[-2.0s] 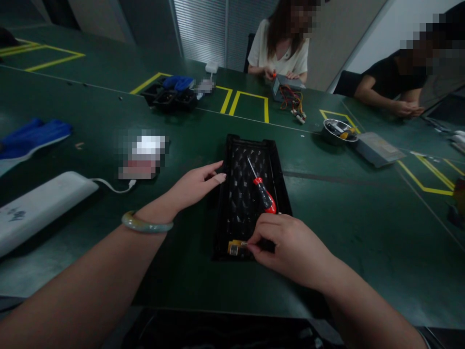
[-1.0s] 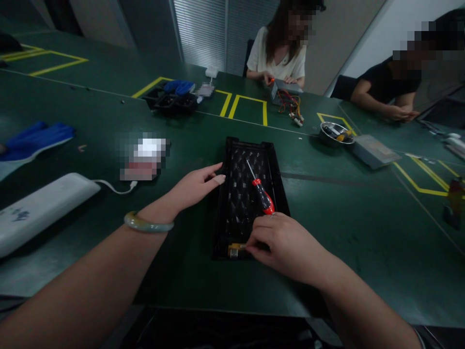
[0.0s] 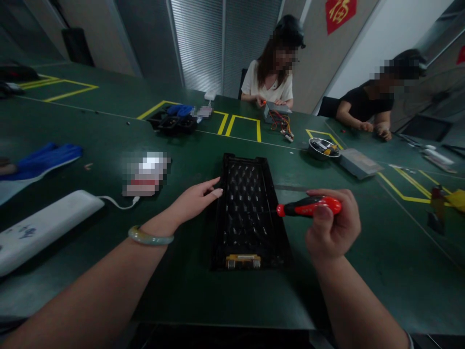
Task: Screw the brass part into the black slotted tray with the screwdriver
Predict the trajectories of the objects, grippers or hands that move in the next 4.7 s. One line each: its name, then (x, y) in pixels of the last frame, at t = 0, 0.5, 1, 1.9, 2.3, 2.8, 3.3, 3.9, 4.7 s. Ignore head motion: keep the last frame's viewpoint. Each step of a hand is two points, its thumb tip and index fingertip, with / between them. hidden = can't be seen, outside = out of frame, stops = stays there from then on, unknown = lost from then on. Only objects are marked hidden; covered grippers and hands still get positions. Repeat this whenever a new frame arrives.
red and black screwdriver: (302, 207) (303, 206) (292, 212) (299, 199) (298, 200) (304, 206) (282, 219) (282, 219) (289, 243)
left hand: (222, 191)/(221, 178) (222, 190)/(220, 178) (220, 191)/(220, 178) (234, 219)/(237, 209) (234, 214)/(233, 210) (233, 233)/(230, 232) (230, 252)/(225, 254) stops
right hand: (317, 203)/(306, 197) (279, 204)/(283, 211) (270, 209)/(273, 212) (295, 190)/(288, 195) (294, 191)/(287, 196) (297, 196)/(290, 206) (264, 219)/(267, 225) (263, 218)/(266, 226) (261, 248)/(264, 245)

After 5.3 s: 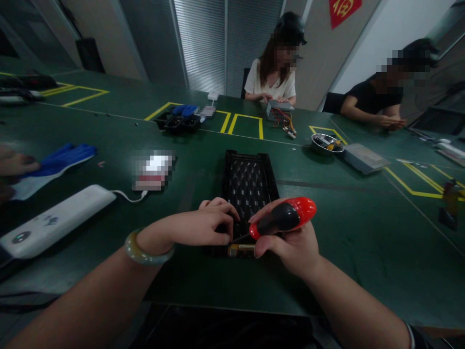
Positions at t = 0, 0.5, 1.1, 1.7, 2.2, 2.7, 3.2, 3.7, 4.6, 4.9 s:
red and black screwdriver: (274, 222) (268, 213) (273, 213) (272, 210) (271, 208) (304, 197) (301, 195) (303, 191) (306, 190) (322, 200)
left hand: (231, 242)/(230, 243) (231, 241)/(228, 243) (230, 241)/(229, 242) (230, 241)/(230, 242) (230, 240)/(229, 241) (232, 241)/(228, 241) (239, 223)/(238, 223) (239, 220)/(242, 216) (242, 226)/(241, 222) (236, 206)/(232, 203)
right hand: (249, 251)/(265, 215) (262, 230)/(272, 182) (257, 229)/(272, 179) (256, 228)/(280, 172) (256, 228)/(282, 171) (295, 198)/(312, 167) (289, 199)/(309, 168) (292, 193)/(309, 168) (300, 188)/(309, 171) (311, 197)/(329, 187)

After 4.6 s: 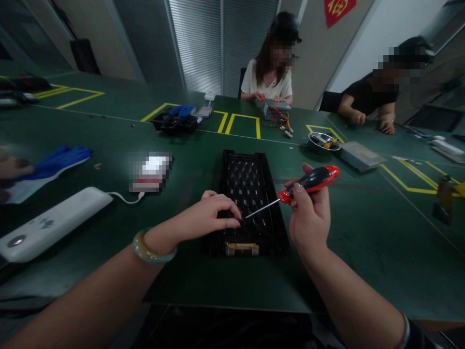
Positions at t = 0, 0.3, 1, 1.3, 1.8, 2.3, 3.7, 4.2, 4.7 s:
red and black screwdriver: (301, 188) (316, 197) (319, 236) (315, 239) (329, 211) (300, 197) (287, 206) stops
left hand: (239, 225)/(238, 221) (233, 206)/(229, 202) (226, 195)/(227, 194) (226, 195)/(230, 193) (226, 188)/(233, 193) (231, 194)/(235, 198) (245, 244)/(256, 244) stops
right hand: (295, 186)/(304, 169) (306, 195)/(323, 185) (288, 233)/(338, 222) (284, 236)/(334, 227) (317, 220)/(334, 188) (287, 197)/(302, 181) (279, 216)/(297, 177) (284, 212)/(292, 176) (276, 213)/(306, 165)

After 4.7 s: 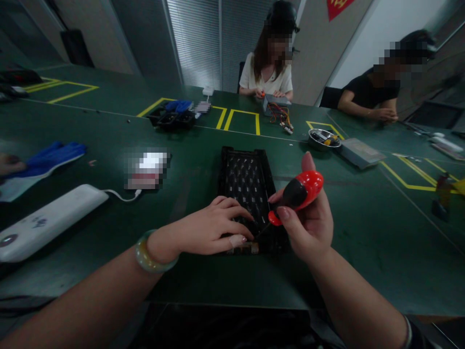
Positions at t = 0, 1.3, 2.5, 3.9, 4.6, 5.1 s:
red and black screwdriver: (289, 202) (289, 184) (306, 192) (323, 196) (318, 217) (315, 204)
left hand: (244, 242)/(253, 241) (244, 239)/(256, 235) (243, 219)/(246, 211) (242, 212)/(247, 212) (242, 217)/(243, 218) (242, 212)/(244, 215)
right hand: (277, 211)/(308, 161) (282, 187)/(300, 163) (303, 191)/(321, 167) (323, 198)/(342, 174) (297, 225)/(335, 192) (307, 209)/(330, 181)

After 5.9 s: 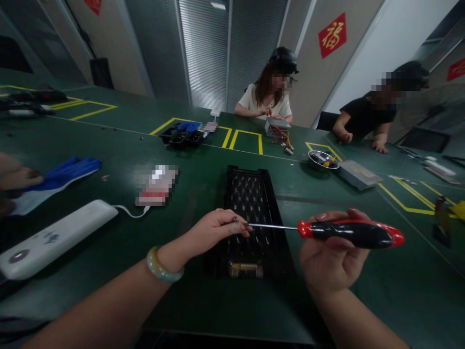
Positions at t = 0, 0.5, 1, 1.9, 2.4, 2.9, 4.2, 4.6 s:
red and black screwdriver: (336, 232) (330, 254) (322, 255) (317, 269) (323, 230) (322, 230) (323, 245) (335, 233)
left hand: (245, 226)/(248, 234) (246, 235)/(251, 236) (245, 235)/(251, 234) (241, 234)/(249, 233) (242, 232)/(249, 231) (242, 234)/(249, 232) (250, 256)/(259, 258) (260, 261)/(261, 249)
right hand: (339, 236)/(354, 211) (316, 259)/(348, 231) (302, 262)/(337, 233) (291, 284)/(328, 242) (316, 227)/(328, 203) (312, 229)/(325, 205) (304, 251)/(329, 220) (335, 232)/(347, 207)

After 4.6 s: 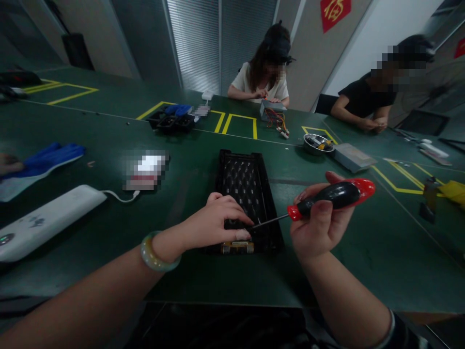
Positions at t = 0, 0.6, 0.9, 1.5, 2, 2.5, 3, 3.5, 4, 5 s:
red and black screwdriver: (320, 203) (332, 189) (330, 197) (324, 204) (325, 209) (324, 210) (334, 211) (327, 211) stops
left hand: (249, 237)/(251, 227) (260, 222)/(263, 223) (258, 224)/(262, 226) (256, 238)/(255, 239) (256, 238)/(255, 240) (260, 239)/(258, 239) (263, 242)/(261, 240) (265, 243)/(261, 239) stops
right hand: (320, 202)/(333, 177) (334, 184)/(343, 165) (342, 188)/(338, 175) (326, 201)/(329, 182) (325, 208)/(329, 186) (323, 210)/(329, 188) (334, 211)/(341, 189) (325, 211)/(332, 188) (325, 214)/(334, 190) (319, 220)/(330, 186)

